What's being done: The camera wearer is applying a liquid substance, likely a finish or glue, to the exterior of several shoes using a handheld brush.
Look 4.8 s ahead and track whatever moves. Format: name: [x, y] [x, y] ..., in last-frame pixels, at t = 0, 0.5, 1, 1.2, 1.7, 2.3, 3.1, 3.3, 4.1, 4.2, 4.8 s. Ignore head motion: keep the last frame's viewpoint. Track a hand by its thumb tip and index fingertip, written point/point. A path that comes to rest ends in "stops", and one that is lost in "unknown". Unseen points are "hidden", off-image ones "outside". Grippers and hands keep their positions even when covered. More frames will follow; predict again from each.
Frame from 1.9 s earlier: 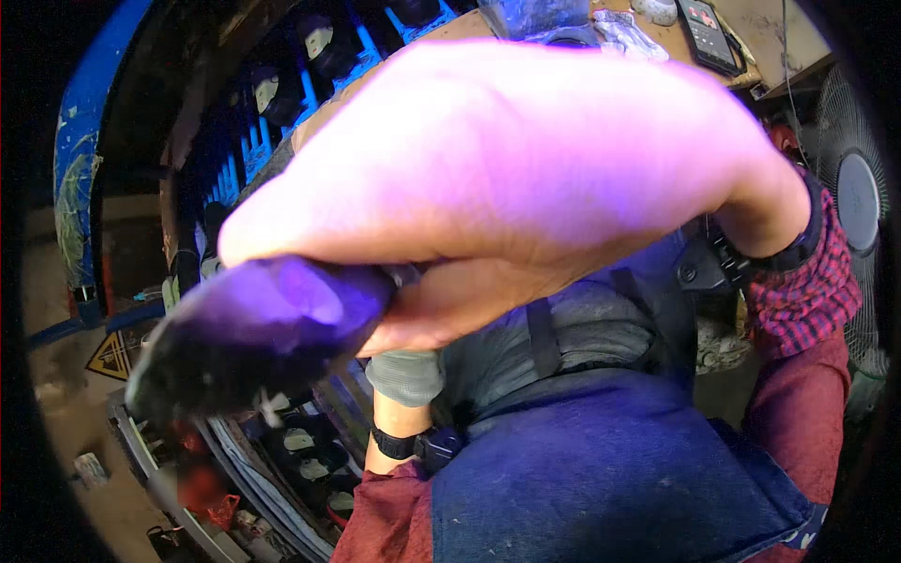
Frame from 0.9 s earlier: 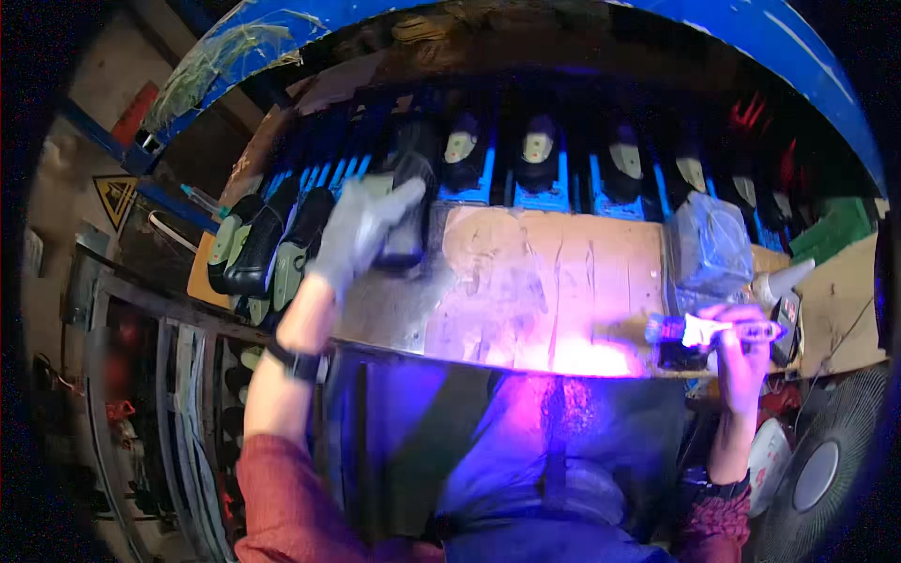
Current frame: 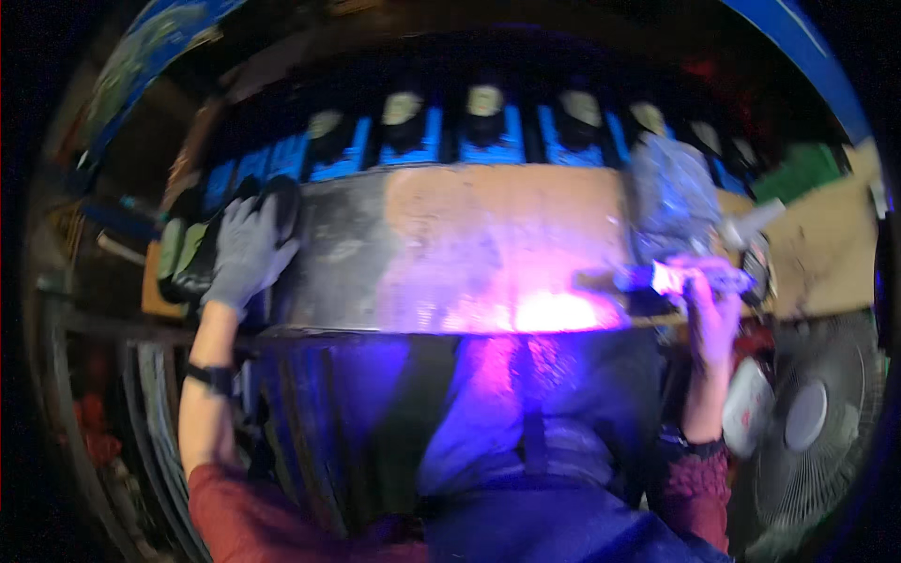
glue brush with wrapped handle: [673, 279] [692, 273] [685, 271] [693, 276] [636, 297] [554, 235] [673, 423] [692, 483] [692, 334] [671, 346] [715, 270]
black shoe on last: [275, 232] [288, 243] [367, 197] [433, 285] [499, 381] [500, 391] [501, 372] [489, 360] [508, 367] [507, 371] [479, 358]
left hand: [287, 248]/[265, 196] [310, 261]/[271, 195] [437, 217]/[360, 170] [446, 253]/[424, 213] [503, 408]/[492, 352] [505, 434]/[499, 374] [509, 373]/[521, 355] [509, 377]/[478, 305] [534, 451]/[533, 358] [534, 443]/[538, 357] [449, 346]/[511, 345]
right hand: [695, 273]/[692, 265] [686, 271]/[693, 265] [676, 273]/[683, 263] [683, 277]/[692, 268] [644, 280]/[640, 282] [552, 217]/[558, 231] [639, 427]/[647, 424] [651, 504]/[671, 465] [678, 324]/[679, 312] [650, 344]/[660, 330] [702, 262]/[701, 266]

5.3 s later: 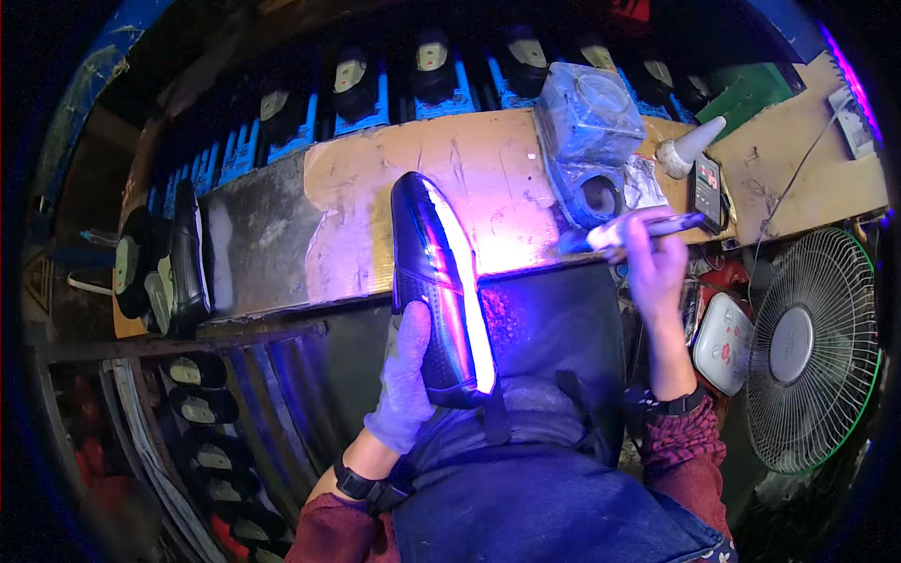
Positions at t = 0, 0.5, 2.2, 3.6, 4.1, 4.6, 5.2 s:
glue brush with wrapped handle: [631, 232] [489, 179] [565, 200] [643, 191] [635, 196] [537, 219] [444, 170]
black shoe on last: [441, 289] [447, 291] [351, 275] [253, 126] stops
black shoe on last: [186, 260] [186, 260] [186, 260] [218, 262] [229, 197] [426, 335] [423, 337]
left hand: [414, 311]/[448, 296] [414, 311]/[452, 302] [296, 269]/[373, 252] [232, 273]/[201, 199] [271, 215]/[157, 170] [413, 350]/[394, 302] [427, 377]/[409, 328]
right hand: [625, 221]/[624, 224] [468, 169]/[490, 180] [563, 200]/[561, 180] [637, 184]/[639, 183] [623, 196]/[626, 188] [542, 201]/[540, 204] [435, 151]/[449, 166]

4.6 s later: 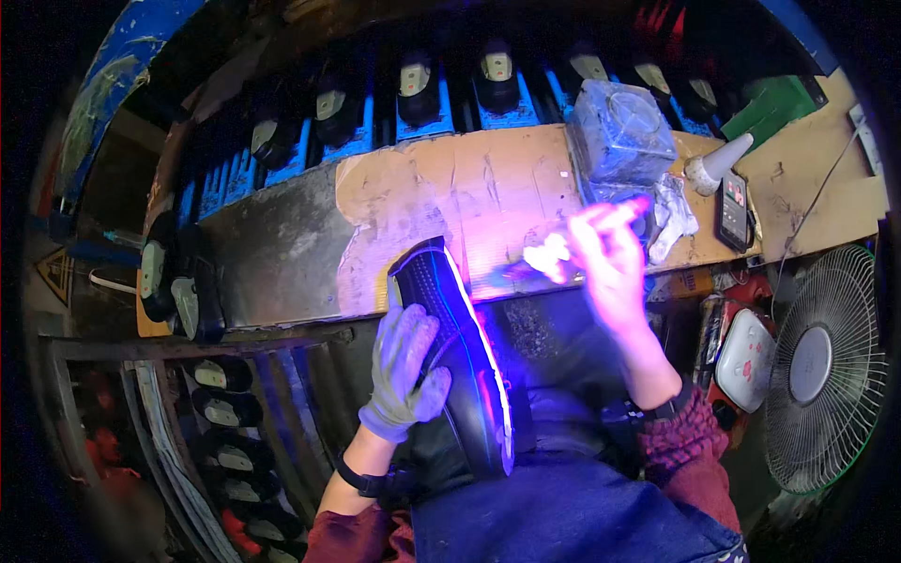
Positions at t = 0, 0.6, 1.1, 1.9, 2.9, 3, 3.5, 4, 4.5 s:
glue brush with wrapped handle: [570, 242] [478, 189] [533, 294] [655, 407] [596, 290] [588, 300] [667, 211] [552, 259] [543, 273]
black shoe on last: [458, 352] [452, 348] [461, 356] [439, 351] [485, 337] [484, 335] [468, 318] [474, 311] [476, 315]
left hand: [444, 366]/[428, 319] [457, 393]/[441, 345] [452, 375]/[435, 326] [491, 426]/[458, 293] [487, 362]/[492, 306] [469, 326]/[485, 315] [400, 356]/[448, 318] [440, 335]/[472, 319] [441, 329]/[479, 313]
right hand: [575, 224]/[573, 227] [469, 170]/[483, 184] [518, 280]/[524, 286] [597, 441]/[621, 408] [563, 294]/[579, 279] [560, 305]/[571, 301] [654, 207]/[666, 211] [540, 249]/[550, 257] [520, 278]/[537, 283]

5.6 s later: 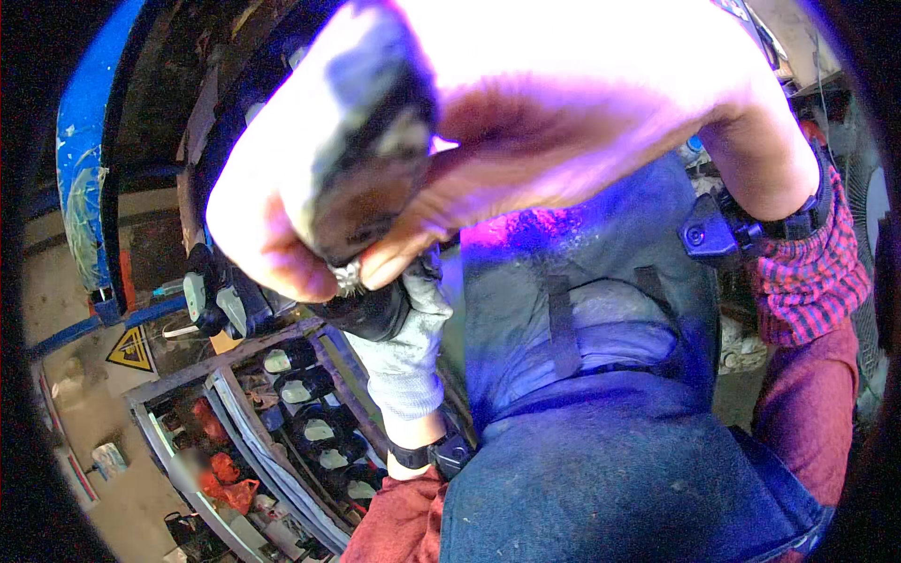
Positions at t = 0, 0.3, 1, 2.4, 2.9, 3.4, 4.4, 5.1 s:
glue brush with wrapped handle: [363, 162] [399, 70] [467, 1] outside hidden hidden hidden outside
black shoe on last: [369, 303] [353, 248] [229, 163] [248, 142] stops
black shoe on last: [238, 286] [238, 286] hidden [342, 129] [348, 151] stops
black shoe on last: hidden hidden hidden [216, 308] [239, 292] [300, 196] [315, 192] [295, 192]
black shoe on last: [201, 291] [201, 291] [201, 291] [201, 291] [201, 291] [201, 291] [209, 289] [266, 206]
left hand: [415, 261]/[378, 236] [329, 237]/[398, 183] [220, 146]/[218, 159] [349, 156]/[329, 141] [254, 277]/[222, 287] [336, 199]/[313, 189] [203, 266]/[202, 284] [280, 211]/[254, 224]
right hand: [654, 126]/[625, 94] [664, 80]/[642, 59] [606, 15]/outside outside [378, 79]/[371, 68] [310, 142]/[308, 135] [317, 216]/[307, 199] [358, 224]/[343, 216]

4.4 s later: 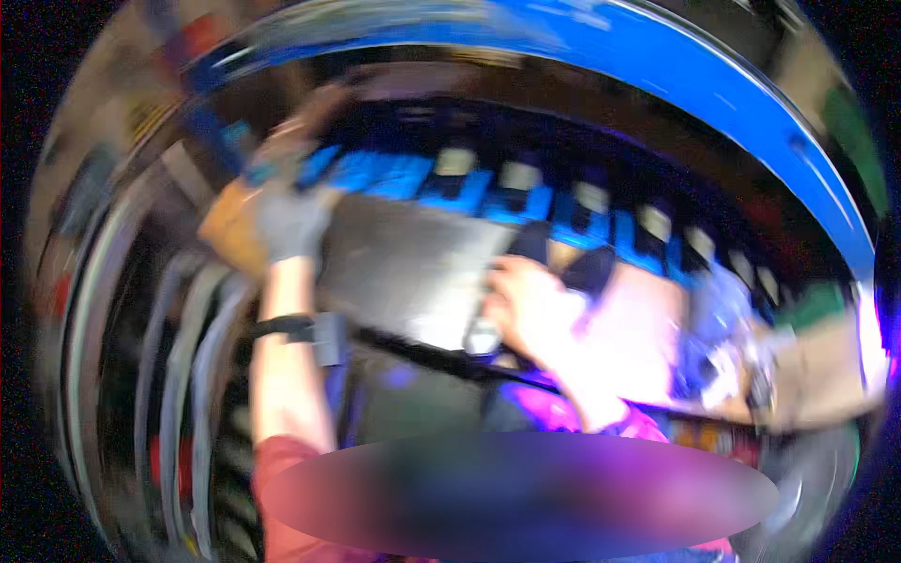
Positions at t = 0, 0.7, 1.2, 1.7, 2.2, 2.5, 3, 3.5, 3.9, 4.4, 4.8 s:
glue brush with wrapped handle: hidden [719, 329] [719, 329] [719, 329] [719, 329] [720, 326] [724, 335] [727, 357] [693, 363] [645, 304] [669, 366]
black shoe on last: [580, 281] [580, 281] [580, 281] [580, 281] [580, 281] [560, 292] [580, 298] [619, 377] [584, 417] [571, 416] [587, 415]
black shoe on last: [289, 211] [438, 239] [432, 260] [438, 261] [490, 280] stops
white stained rag: [722, 373] [722, 373] [707, 385] [618, 361] [720, 364] [724, 374] stops
left hand: [311, 190]/[283, 196] [456, 261]/[406, 232] [457, 259]/[408, 230] [458, 257]/[408, 229] [558, 270]/[522, 217] [565, 301]/[560, 244] [586, 311]/[587, 235] [613, 360]/[603, 304] [579, 442]/[576, 392] [566, 462]/[571, 411] [580, 451]/[580, 395]
right hand: [485, 301]/[489, 281] [570, 364]/[576, 354] [712, 389]/[720, 368] [630, 373]/[631, 358] [727, 385]/[730, 370] [707, 345]/[719, 333] [712, 333]/[723, 330] [718, 357]/[724, 356] [689, 350]/[692, 356] [640, 292]/[643, 302] [653, 355]/[657, 360]

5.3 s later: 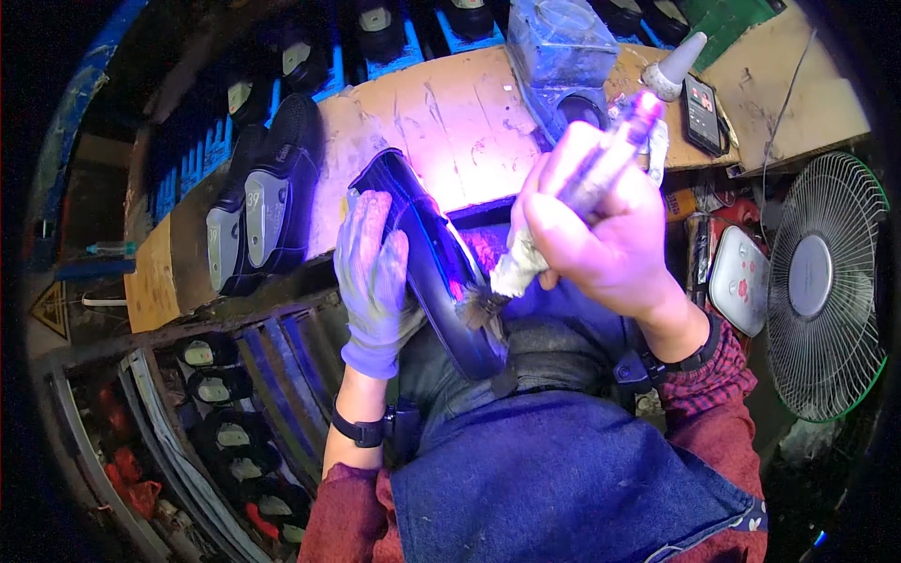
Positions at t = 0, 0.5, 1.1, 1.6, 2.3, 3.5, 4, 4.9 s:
glue brush with wrapped handle: [563, 211] [592, 238] [500, 134] [527, 180] [628, 146] [386, 201] [444, 149] [464, 17]
black shoe on last: [429, 265] [365, 210] [414, 261] [432, 250] [421, 223] [406, 303] [351, 289] [394, 236]
left hand: [406, 241]/[383, 200] [413, 270]/[353, 173] [446, 327]/[428, 230] [407, 250]/[427, 233] [393, 245]/[428, 225] [422, 262]/[407, 214] [402, 259]/[392, 221] [412, 295]/[350, 261]
right hand: [513, 210]/[537, 215] [527, 260]/[557, 226] [461, 131]/[489, 114] [505, 177]/[523, 172] [624, 135]/[626, 135] [383, 291]/[389, 215] [400, 197]/[366, 148] outside/[457, 5]

